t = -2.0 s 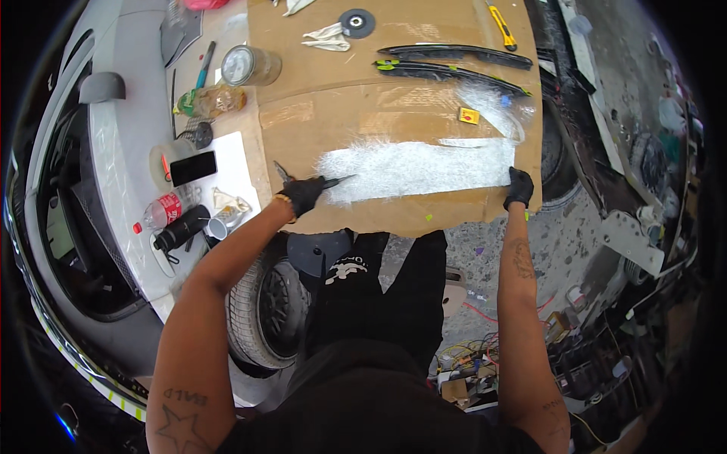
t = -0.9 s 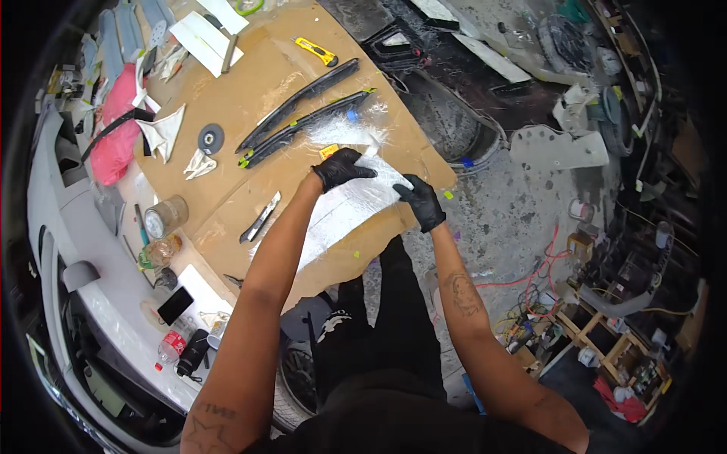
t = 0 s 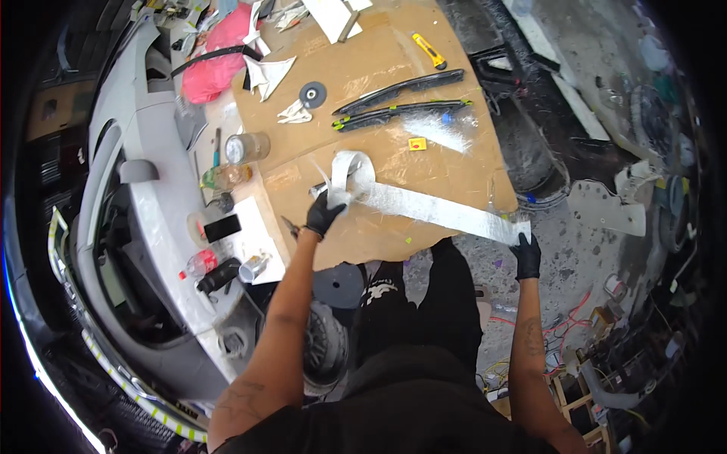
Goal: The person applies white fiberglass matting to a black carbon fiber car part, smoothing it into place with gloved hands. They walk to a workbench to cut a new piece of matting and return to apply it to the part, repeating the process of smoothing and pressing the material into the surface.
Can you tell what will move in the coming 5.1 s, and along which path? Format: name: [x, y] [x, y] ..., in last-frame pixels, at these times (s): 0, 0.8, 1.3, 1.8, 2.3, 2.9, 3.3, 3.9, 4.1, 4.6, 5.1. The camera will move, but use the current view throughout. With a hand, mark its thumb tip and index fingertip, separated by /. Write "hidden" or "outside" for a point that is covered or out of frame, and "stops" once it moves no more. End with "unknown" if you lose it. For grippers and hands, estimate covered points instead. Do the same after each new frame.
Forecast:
long white fiberglass mat strip: [437, 211] [540, 316] [584, 318] [586, 356] [603, 300] [607, 331] [622, 346] [679, 245] [689, 211] hidden hidden
curled white fiberglass mat offcut: [352, 173] [373, 166] [357, 161] [375, 158] [352, 140] [593, 0] [626, 67] [615, 53] [608, 48] [583, 21] hidden
frayed white fiberglass scrap: [438, 133] [438, 133] [438, 133] [452, 133] [423, 113] [626, 15] [650, 44] [638, 38] [630, 32] outside hidden
left hand: [345, 207]/[334, 192] [389, 198]/[390, 189] [413, 140]/[400, 130] [429, 134]/[415, 132] [356, 141]/[333, 134] outside [638, 33]/[618, 13] [628, 35]/[611, 26] [621, 36]/[605, 31] outside unknown
right hand: [521, 235]/[522, 229] [563, 375]/[567, 370] [595, 358]/[596, 354] [607, 380]/[608, 378] [621, 347]/[622, 347] [612, 353]/[611, 355] [624, 354]/[621, 353] [679, 265]/[678, 267] [695, 211]/[695, 213] unknown

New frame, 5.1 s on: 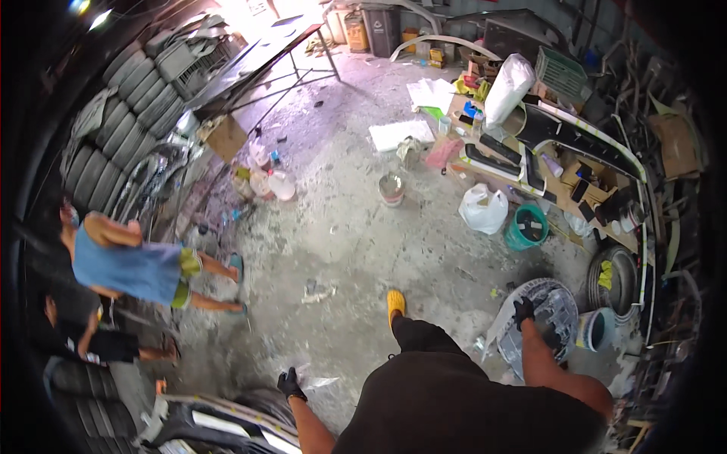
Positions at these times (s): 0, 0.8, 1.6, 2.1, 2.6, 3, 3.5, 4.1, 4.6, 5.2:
long white fiberglass mat strip: [500, 323] [447, 211] [400, 124] [383, 88] [372, 82] [375, 62] [376, 43] [336, 43] [329, 103] [342, 191]
curled white fiberglass mat offcut: [318, 384] [295, 146] [324, 57] [361, 42] [404, 43] [428, 45] hidden hidden hidden hidden
frayed white fiberglass scrap: [329, 362] [298, 131] [333, 48] [375, 35] [418, 39] hidden hidden hidden hidden hidden
left hand: [292, 366]/[286, 369] [291, 122]/[289, 125] [325, 46]/[324, 48] [368, 32]/[368, 34] [408, 32]/[412, 33] [437, 56]/[442, 55] [430, 64]/[438, 64] [359, 62]/[364, 66] [353, 87]/[356, 95] [365, 174]/[373, 188]
right hand: [514, 300]/[520, 295] [454, 204]/[463, 205] [411, 121]/[418, 126] [386, 87]/[387, 91] [373, 83]/[373, 84] [367, 60]/[366, 63] [367, 40]/[366, 43] [320, 44]/[321, 48] [294, 107]/[293, 119] [313, 184]/[308, 204]

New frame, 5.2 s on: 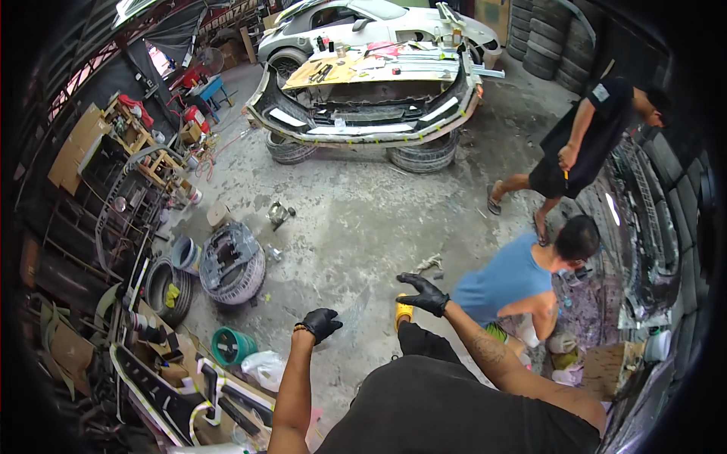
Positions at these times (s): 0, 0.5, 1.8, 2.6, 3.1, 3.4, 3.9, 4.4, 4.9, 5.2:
long white fiberglass mat strip: [366, 304] [349, 211] [384, 102] [375, 119] [395, 126] stops
torn white fiberglass mat piece: hidden hidden hidden [334, 126] [361, 121] [408, 108] [443, 116] [453, 126] [451, 124] [449, 117]
left hand: [341, 325]/[334, 315] [335, 204]/[330, 208] [370, 87]/[372, 91] [334, 121]/[334, 124] [363, 119]/[363, 120] [415, 110]/[417, 114] [436, 122]/[437, 125] [450, 132]/[445, 136] [441, 128]/[437, 130] [450, 122]/[452, 118]
right hand: [401, 303]/[400, 280] [355, 203]/[349, 193] [399, 86]/[399, 91] [381, 106]/[385, 112] [387, 117]/[391, 114] [419, 106]/[421, 108] [453, 111]/[455, 110] [465, 117]/[466, 119] [464, 120]/[468, 119] [446, 106]/[450, 109]

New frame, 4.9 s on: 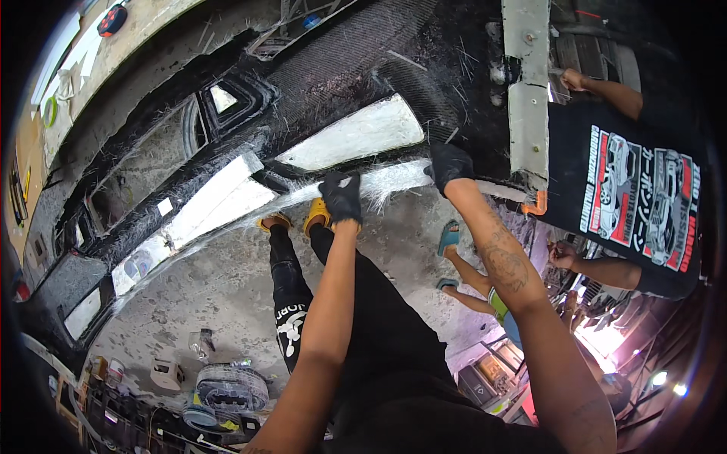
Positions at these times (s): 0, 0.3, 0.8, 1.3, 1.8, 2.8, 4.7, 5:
long white fiberglass mat strip: [212, 195] [212, 195] [212, 195] [212, 195] [212, 195] [212, 195] [441, 268] [452, 241]
torn white fiberglass mat piece: hidden hidden hidden hidden hidden hidden [431, 223] [446, 179]
left hand: [357, 176]/[343, 175] [403, 204]/[398, 176] [405, 196]/[409, 172] [379, 191]/[378, 170] [386, 203]/[389, 173] [204, 228]/[186, 214] [396, 219]/[399, 209] [425, 172]/[421, 165]
right hand: [430, 167]/[437, 157] [409, 210]/[413, 197] [419, 194]/[421, 179] [418, 189]/[420, 176] [419, 177]/[416, 172] [365, 262]/[364, 249] [453, 242]/[450, 235] [472, 212]/[484, 196]

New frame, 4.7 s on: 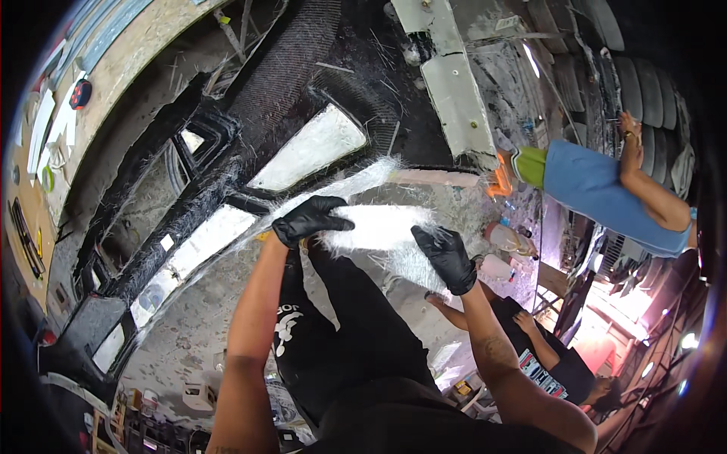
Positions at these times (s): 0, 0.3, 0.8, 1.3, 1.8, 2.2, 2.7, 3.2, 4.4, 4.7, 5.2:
long white fiberglass mat strip: [418, 266] [420, 238] [424, 259] [419, 254] [416, 246] [418, 244] [417, 243] [420, 241] [420, 265] [420, 272] [440, 266]
torn white fiberglass mat piece: [375, 227] [396, 177] [411, 173] [412, 171] stops
left hand: [355, 226]/[359, 215] [384, 172]/[380, 165] [394, 170]/[391, 167] [387, 165]/[383, 162] [390, 164]/[384, 163] [375, 169]/[369, 162] [410, 192]/[412, 167] [391, 203]/[380, 170] [397, 262]/[399, 252] [419, 273]/[421, 260] [436, 261]/[435, 255]
right hand: [416, 240]/[413, 233] [424, 207]/[437, 188] [411, 230]/[429, 189] [409, 227]/[432, 187] [412, 217]/[436, 184] [411, 216]/[442, 188] [411, 216]/[438, 183] [410, 218]/[434, 185] [463, 287]/[463, 275] [454, 280]/[449, 266] [474, 263]/[463, 257]

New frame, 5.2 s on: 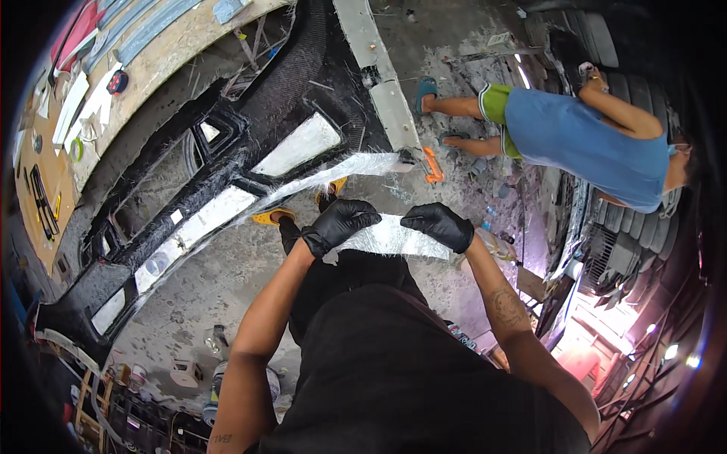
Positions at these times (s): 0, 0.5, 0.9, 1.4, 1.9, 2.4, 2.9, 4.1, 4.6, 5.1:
long white fiberglass mat strip: [392, 237] [464, 223] [397, 221] [409, 203] [416, 202] [442, 227] [454, 223] [354, 255] [208, 292] [162, 358]
small white fiberglass mat patch: hidden [320, 173] [381, 186] [398, 168] [400, 167] [408, 162] [413, 166] [398, 172] stops
left hand: [375, 221]/[377, 218] [304, 169]/[307, 165] [383, 178]/[388, 166] [393, 162]/[392, 160] [385, 158]/[374, 150] [395, 190]/[406, 161] [403, 189]/[405, 158] [293, 352]/[291, 350] [287, 371]/[286, 366] [171, 366]/[172, 362]
right hand: [407, 227]/[400, 223] [469, 207]/[461, 206] [395, 194]/[388, 187] [408, 171]/[418, 184] [413, 166]/[424, 177] [430, 199]/[429, 210] [443, 203]/[437, 207] [355, 250]/[341, 233] [209, 300]/[198, 292] [153, 351]/[149, 334]

